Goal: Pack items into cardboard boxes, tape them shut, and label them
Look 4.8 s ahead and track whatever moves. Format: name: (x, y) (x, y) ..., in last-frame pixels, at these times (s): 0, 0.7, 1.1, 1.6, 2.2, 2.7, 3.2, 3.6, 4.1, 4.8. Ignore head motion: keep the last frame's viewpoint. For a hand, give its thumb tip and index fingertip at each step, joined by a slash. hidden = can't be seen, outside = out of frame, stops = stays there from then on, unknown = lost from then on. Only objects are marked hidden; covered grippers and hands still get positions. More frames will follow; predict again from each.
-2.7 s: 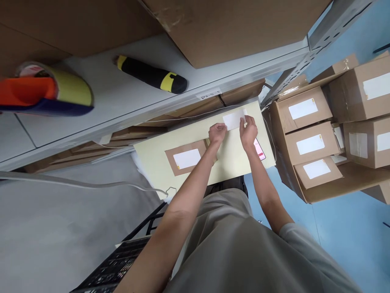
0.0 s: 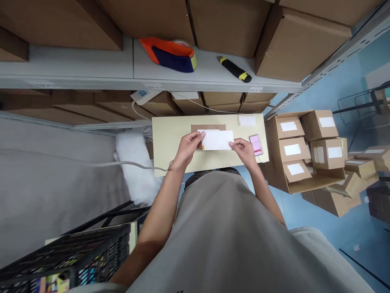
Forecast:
white adhesive label: (216, 140) (173, 146) (151, 149) (130, 157) (99, 158) (91, 162) (134, 145) (102, 157) (101, 160) (179, 151)
label backing paper: hidden hidden hidden hidden hidden hidden (154, 149) (152, 137) (128, 138) hidden
left hand: (206, 131)/(205, 138) (172, 157)/(179, 148) (149, 161)/(158, 151) (122, 168)/(139, 159) (89, 171)/(115, 160) (78, 171)/(104, 162) (113, 143)/(119, 148) (87, 159)/(98, 163) (82, 163)/(99, 167) (168, 166)/(169, 156)
right hand: (228, 141)/(232, 146) (170, 159)/(179, 155) (145, 163)/(159, 159) (119, 169)/(137, 165) (81, 171)/(110, 167) (72, 169)/(105, 168) (163, 155)/(170, 158) (148, 136)/(156, 139) (125, 136)/(130, 137) (180, 133)/(187, 133)

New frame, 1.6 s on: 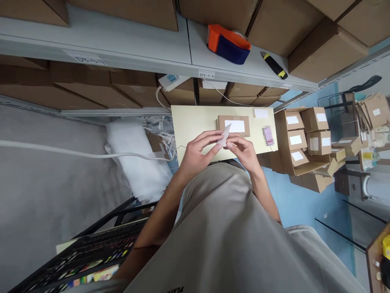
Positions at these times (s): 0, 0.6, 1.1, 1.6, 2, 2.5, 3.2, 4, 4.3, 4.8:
white adhesive label: (224, 137) (202, 137) (195, 141) (182, 131) (140, 144) (153, 146) (233, 136) (251, 131) (255, 125) (251, 132)
label backing paper: hidden hidden hidden (209, 134) (196, 124) (164, 125) hidden hidden hidden hidden
left hand: (224, 145)/(226, 139) (201, 147)/(206, 140) (194, 146)/(198, 141) (163, 129)/(165, 134) (127, 146)/(135, 150) (140, 148)/(148, 153) (234, 147)/(232, 140) (249, 135)/(248, 133) (239, 136)/(237, 136) (242, 134)/(236, 134)
right hand: (226, 145)/(222, 144) (203, 146)/(204, 146) (192, 145)/(197, 147) (221, 139)/(225, 142) (194, 123)/(200, 126) (161, 122)/(165, 124) (230, 121)/(230, 121) (255, 125)/(254, 127) (259, 126)/(259, 128) (263, 131)/(262, 133)

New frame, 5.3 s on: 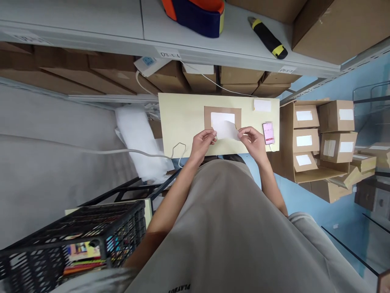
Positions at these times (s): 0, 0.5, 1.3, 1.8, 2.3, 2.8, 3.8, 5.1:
white adhesive label: (226, 130) (224, 117) stops
left hand: (218, 132)/(215, 134) (210, 117)/(210, 118) (211, 121)/(211, 121) (210, 120)/(211, 120) (211, 120)/(211, 121) (210, 120)/(211, 121) (214, 118)/(209, 122) (223, 127)/(221, 117)
right hand: (236, 133)/(238, 136) (236, 116)/(237, 120) (234, 120)/(234, 122) (234, 120)/(233, 122) (234, 120)/(233, 122) (234, 121)/(233, 122) (232, 115)/(234, 123) (225, 126)/(225, 116)

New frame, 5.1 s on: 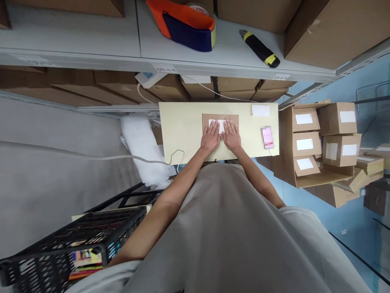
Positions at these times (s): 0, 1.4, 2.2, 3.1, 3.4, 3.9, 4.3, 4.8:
small taped cardboard box: (221, 125) (220, 127) (221, 132) (227, 135) (239, 147) (283, 179) (311, 175) (335, 163)
white adhesive label: (220, 125) (220, 126) (221, 134) (227, 140) (239, 153) (280, 185) (309, 179) (334, 165)
left hand: (221, 133)/(219, 123) (214, 141)/(206, 124) (205, 130)/(203, 132) (219, 137)/(208, 132) (228, 149)/(221, 144) (271, 174)/(267, 166) (305, 169)/(302, 160) (333, 153)/(339, 149)
right hand: (223, 131)/(224, 122) (227, 134)/(237, 124) (237, 129)/(239, 132) (234, 137)/(242, 134) (249, 150)/(256, 147) (293, 189)/(295, 188) (318, 185)/(316, 185) (336, 175)/(329, 175)

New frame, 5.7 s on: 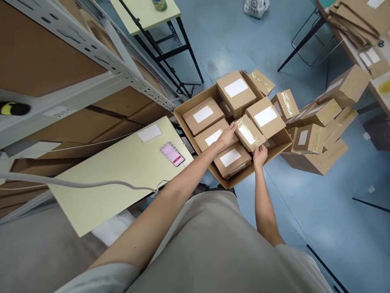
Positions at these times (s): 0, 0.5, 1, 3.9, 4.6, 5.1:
left hand: (235, 138)/(239, 128) (196, 161)/(200, 160) (118, 227)/(123, 223) outside outside outside
right hand: (257, 143)/(259, 144) (235, 147)/(238, 141) (123, 194)/(130, 185) outside outside outside/(7, 234)

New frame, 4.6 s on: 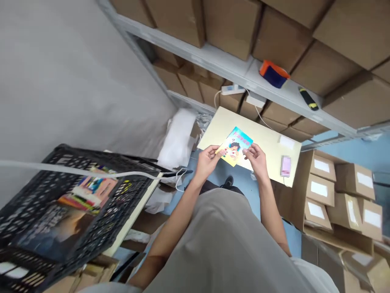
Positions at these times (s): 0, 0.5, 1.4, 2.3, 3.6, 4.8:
small colorful children's book: (235, 146) (251, 140) (236, 118) (256, 112) (259, 124) (269, 121)
left hand: (224, 151)/(222, 150) (246, 141)/(244, 145) (227, 117)/(229, 122) (249, 125)/(254, 123) (255, 123)/(252, 123) (267, 133)/(267, 133)
right hand: (243, 149)/(244, 145) (259, 139)/(260, 139) (235, 120)/(236, 128) (253, 113)/(255, 116) (271, 120)/(269, 122) (271, 121)/(266, 127)

